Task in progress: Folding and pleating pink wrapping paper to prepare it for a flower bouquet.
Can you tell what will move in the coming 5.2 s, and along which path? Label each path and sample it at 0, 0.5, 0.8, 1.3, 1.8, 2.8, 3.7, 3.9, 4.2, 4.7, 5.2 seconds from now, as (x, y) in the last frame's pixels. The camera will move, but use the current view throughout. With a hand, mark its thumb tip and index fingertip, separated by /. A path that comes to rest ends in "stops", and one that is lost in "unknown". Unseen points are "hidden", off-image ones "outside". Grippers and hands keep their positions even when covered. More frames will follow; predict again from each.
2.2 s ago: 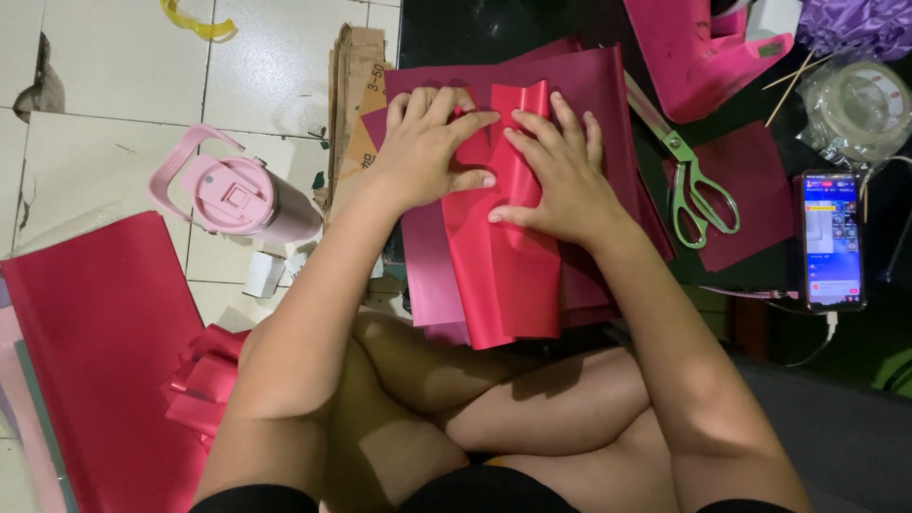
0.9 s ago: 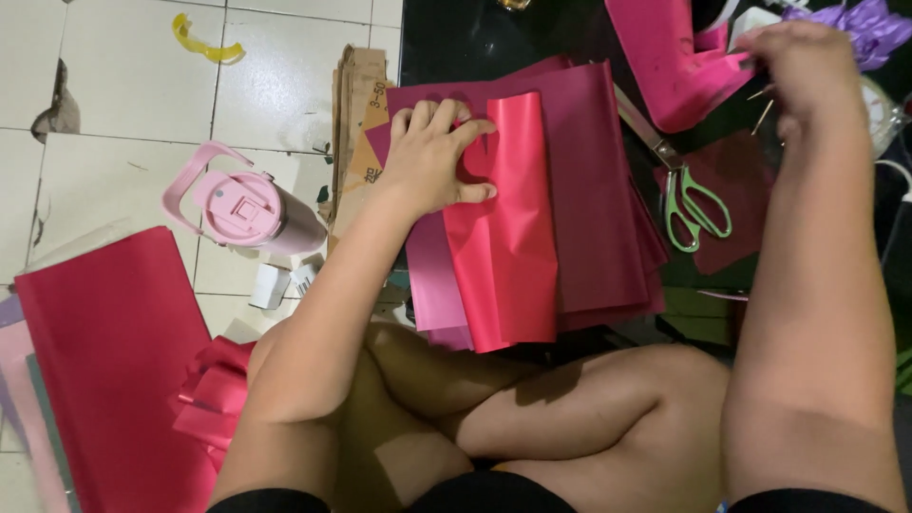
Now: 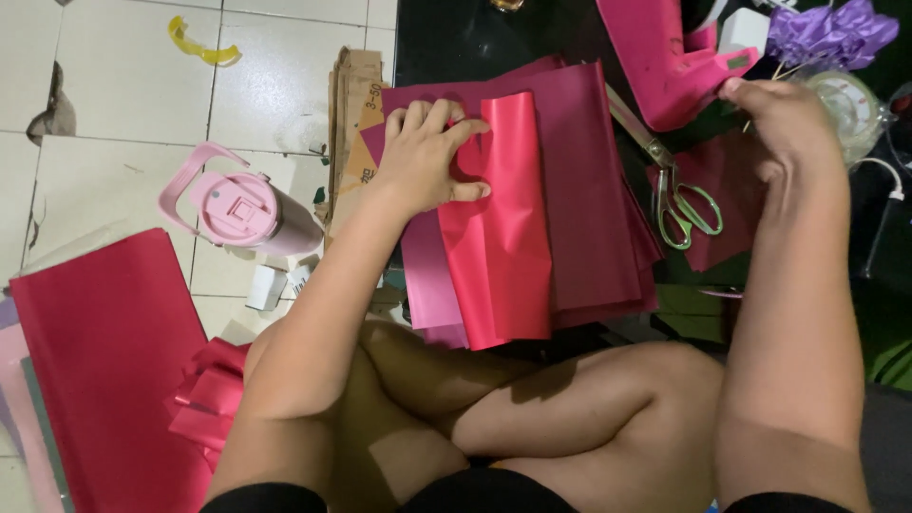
red and magenta wrapping sheet: (496, 228) (496, 231) (498, 231) (497, 229) (496, 228) (458, 264) (231, 456) (227, 437) (230, 440) (228, 442) (182, 510)
bunch of folded red papers: (208, 396) (208, 396) (208, 396) (208, 396) (208, 396) (208, 396) (208, 396) (208, 396) (208, 396) (256, 416) (209, 479)
left hand: (482, 199)/(481, 129) (482, 197)/(481, 129) (482, 199)/(478, 133) (478, 196)/(477, 134) (477, 193)/(476, 130) (436, 344)/(407, 283) (247, 473)/(241, 473) (262, 454)/(245, 465) (270, 444)/(269, 443) (211, 457)/(207, 456) outside
right hand: (736, 90)/(736, 98) (519, 154)/(545, 93) (502, 145)/(516, 115) (489, 144)/(511, 125) (485, 159)/(503, 147) (467, 293)/(506, 241) (563, 232)/(569, 213) (564, 236)/(571, 217) (567, 230)/(572, 213) stops

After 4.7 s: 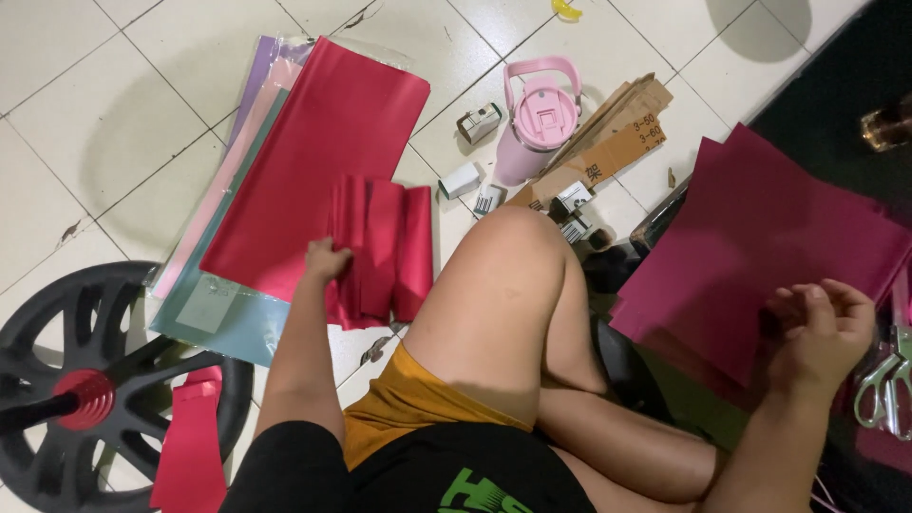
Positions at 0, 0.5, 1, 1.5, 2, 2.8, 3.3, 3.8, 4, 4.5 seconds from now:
red and magenta wrapping sheet: (368, 251) (318, 263) (340, 251) stops
red and magenta wrapping sheet: (752, 254) (752, 254) (752, 254) (752, 254) (760, 258) (778, 236) (788, 236) (793, 293) (748, 273) (724, 272)
bunch of folded red papers: (385, 254) (345, 260) (371, 239) stops
left hand: (348, 250)/(341, 248) (292, 273)/(294, 266) (307, 245)/(281, 235) (666, 242)/(663, 218) (656, 247)/(665, 188) (646, 232)/(645, 223) (658, 172)/(665, 165) outside (839, 204)/(898, 173) (643, 226)/(636, 203)
right hand: (820, 292)/(835, 282) (821, 290)/(832, 281) (901, 334)/outside (814, 332)/(850, 329) (817, 325)/(841, 323) (830, 315)/(843, 315) (825, 340)/(838, 326) (810, 326)/(892, 287) (819, 319)/(846, 294) (798, 311)/(831, 300)

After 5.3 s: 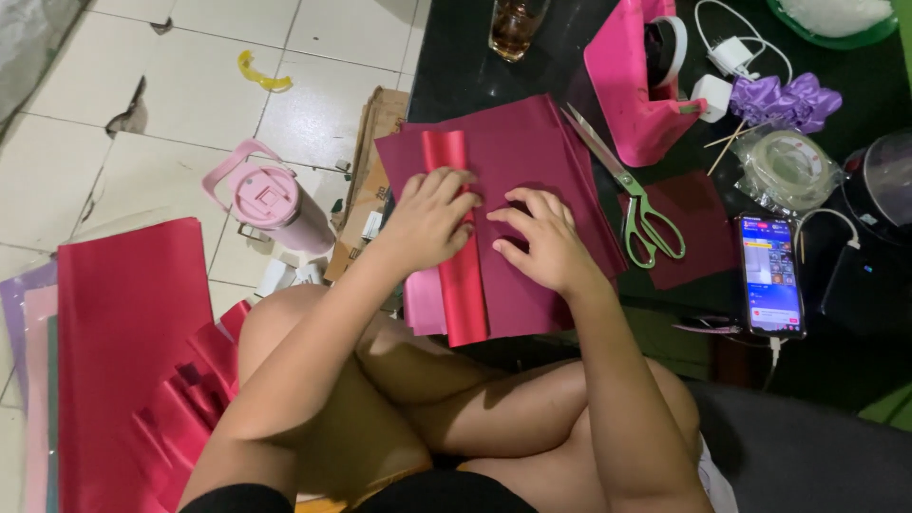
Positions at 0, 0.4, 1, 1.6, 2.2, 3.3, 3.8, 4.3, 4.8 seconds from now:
red and magenta wrapping sheet: (492, 221) (487, 218) (489, 216) (506, 206) (503, 205) (484, 218) (491, 206) (500, 202) (475, 202)
left hand: (468, 230)/(469, 204) (446, 231)/(447, 190) (456, 230)/(450, 167) (467, 223)/(450, 155) (475, 223)/(460, 151) (471, 225)/(457, 155) (472, 224)/(457, 150) (477, 219)/(463, 150) (469, 214)/(460, 152)
right hand: (498, 245)/(494, 217) (497, 244)/(494, 215) (498, 243)/(495, 215) (553, 227)/(587, 198) (554, 226)/(589, 208) (488, 185)/(492, 177) (583, 253)/(603, 216) (526, 271)/(521, 250) (468, 283)/(470, 273)

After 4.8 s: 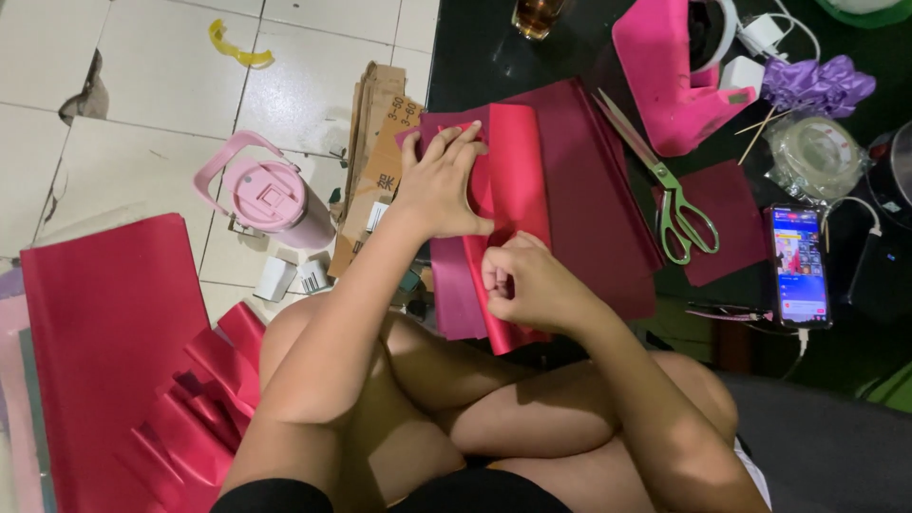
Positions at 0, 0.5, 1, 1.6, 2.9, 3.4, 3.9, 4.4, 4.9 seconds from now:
left hand: (494, 225)/(482, 155) (491, 184)/(485, 157) (495, 202)/(482, 156) (495, 213)/(485, 154) (490, 219)/(487, 161) (497, 216)/(492, 157) (497, 219)/(494, 160) (497, 219)/(496, 158) (508, 208)/(493, 144)
right hand: (494, 300)/(497, 289) (493, 298)/(498, 286) (500, 209)/(512, 152) (511, 224)/(522, 155) unknown

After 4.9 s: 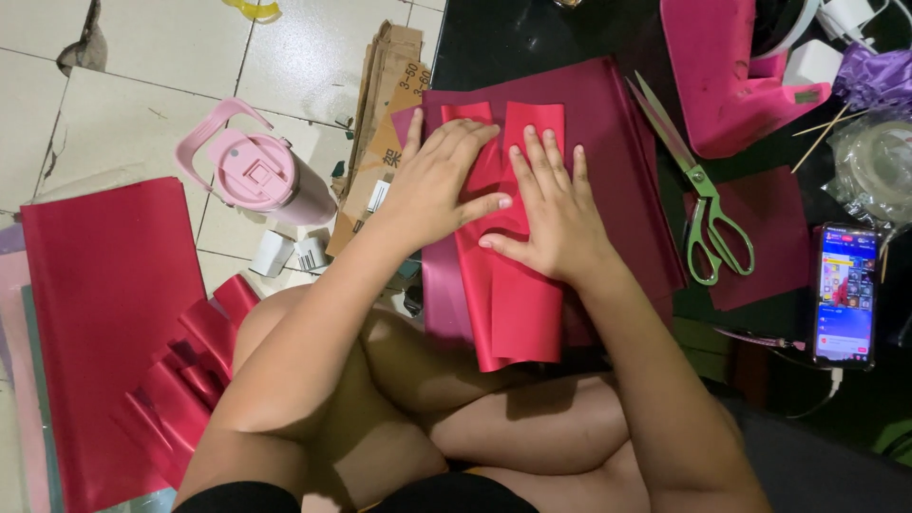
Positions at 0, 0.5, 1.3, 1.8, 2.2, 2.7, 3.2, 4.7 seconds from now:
left hand: (509, 205)/(497, 131) (501, 204)/(496, 150) (499, 211)/(502, 152) (500, 215)/(504, 146) (494, 213)/(498, 141) (496, 216)/(502, 142) (493, 219)/(500, 150) (491, 211)/(497, 137)
right hand: (484, 244)/(517, 151) (486, 244)/(517, 151) (489, 247)/(522, 154) (692, 123)/(729, 70) (791, 60)/(781, 80) (793, 114)/(783, 130) (537, 167)/(560, 127) (507, 179)/(530, 174)

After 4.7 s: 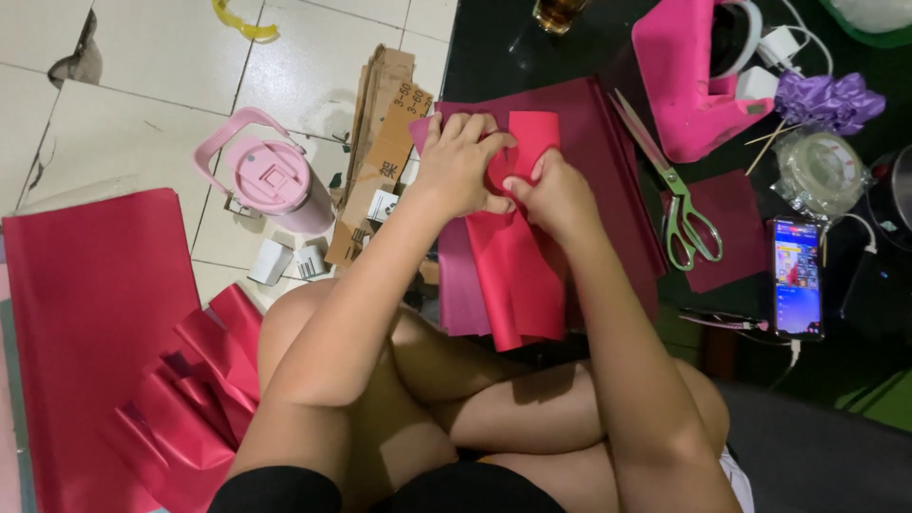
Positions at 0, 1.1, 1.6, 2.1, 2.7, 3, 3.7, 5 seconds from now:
red and magenta wrapping sheet: (516, 231) (266, 256) (205, 448) (193, 432) stops
red and magenta wrapping sheet: (601, 178) (601, 178) (601, 178) (601, 178) (528, 235) (514, 223) (542, 216) (538, 216)
left hand: (503, 210)/(508, 146) (279, 308)/(279, 300) (218, 465)/(184, 479) (309, 312)/(292, 292) (453, 224)/(407, 192) (438, 214)/(413, 204) (525, 215)/(537, 191) (522, 242)/(531, 189)
right hand: (515, 183)/(536, 179) (616, 332)/(631, 298) unknown

